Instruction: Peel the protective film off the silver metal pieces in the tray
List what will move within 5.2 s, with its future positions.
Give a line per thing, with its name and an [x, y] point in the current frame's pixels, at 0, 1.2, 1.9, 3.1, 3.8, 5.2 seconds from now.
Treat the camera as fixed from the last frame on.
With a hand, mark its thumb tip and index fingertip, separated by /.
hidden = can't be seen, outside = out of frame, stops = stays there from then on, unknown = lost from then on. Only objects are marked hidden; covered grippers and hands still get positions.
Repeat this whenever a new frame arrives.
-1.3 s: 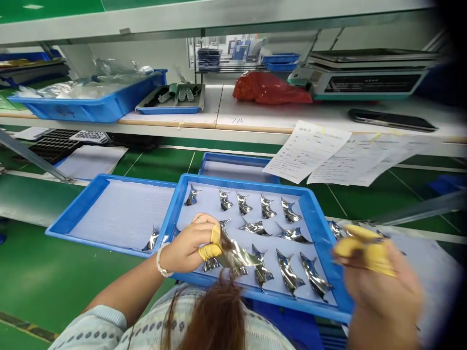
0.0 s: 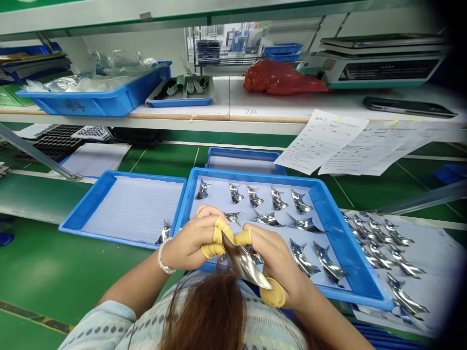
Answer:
curved silver metal piece: [244, 262] [250, 268] [249, 260] [261, 236] [257, 227] [276, 228]
left hand: [229, 254]/[230, 253] [237, 256]/[236, 257] [235, 246]/[236, 251] [245, 242]/[241, 237] [245, 238]/[236, 235] [264, 239]/[258, 238]
right hand: [276, 305]/[243, 260] [282, 318]/[267, 279] [271, 292]/[269, 280] [276, 235]/[266, 241] [281, 237]/[269, 218] [278, 231]/[271, 227]

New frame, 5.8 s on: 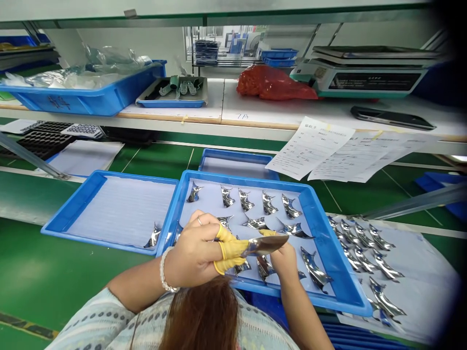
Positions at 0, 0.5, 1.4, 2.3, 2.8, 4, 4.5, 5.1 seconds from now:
curved silver metal piece: [263, 245] [266, 239] [261, 245] [214, 199] [210, 199] stops
curved silver metal piece: [193, 192] [193, 192] [193, 192] [193, 192] [193, 192] hidden [190, 192] [218, 259]
left hand: [244, 259]/[247, 253] [243, 254]/[251, 246] [245, 251]/[245, 255] [214, 206]/[213, 203] [213, 196]/[208, 194] unknown
right hand: [266, 237]/[259, 232] [283, 300]/[255, 274] [270, 225]/[265, 216] [266, 227]/[261, 220] [267, 228]/[261, 221] [266, 231]/[261, 221] unknown

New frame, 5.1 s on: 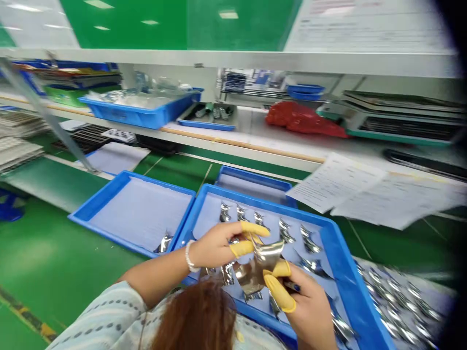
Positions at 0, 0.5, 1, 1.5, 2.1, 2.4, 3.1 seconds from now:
curved silver metal piece: [258, 266] [298, 281] [281, 267] [270, 250] [276, 243] [279, 244] [277, 252]
thin dark pen-like tool: [290, 285] [314, 321] [307, 307] [301, 295] [301, 280] [301, 280] [313, 292]
left hand: [257, 246]/[267, 235] [275, 287]/[270, 280] [268, 274]/[261, 276] [266, 236]/[253, 244] [266, 242]/[265, 239] [270, 253]/[270, 241] [268, 252]/[261, 254]
right hand: [262, 273]/[268, 286] [283, 291]/[278, 287] [284, 283]/[281, 294] [276, 286]/[268, 291] [280, 279]/[276, 280] [284, 279]/[274, 277] [293, 292]/[287, 290]

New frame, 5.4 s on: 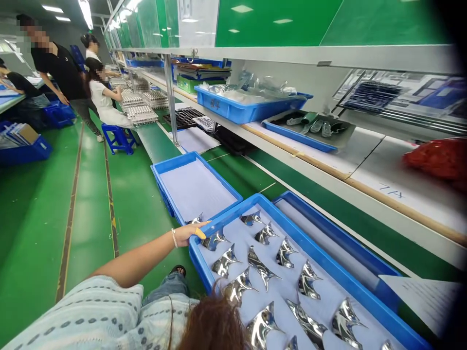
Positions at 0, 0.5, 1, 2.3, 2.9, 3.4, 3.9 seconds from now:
blue tray of metal pieces: [288, 297] [245, 258] [181, 189] [228, 204] stops
blue tray of metal pieces: hidden hidden [255, 271] [255, 271] [264, 294] [272, 295] [284, 269]
thin dark pen-like tool: hidden hidden [272, 226] hidden outside hidden hidden
left hand: [204, 239]/[216, 224] [176, 218]/[186, 213] [133, 215]/[139, 204] [219, 226]/[223, 211] [211, 243]/[212, 227] [213, 235]/[219, 220] [217, 219]/[225, 207]

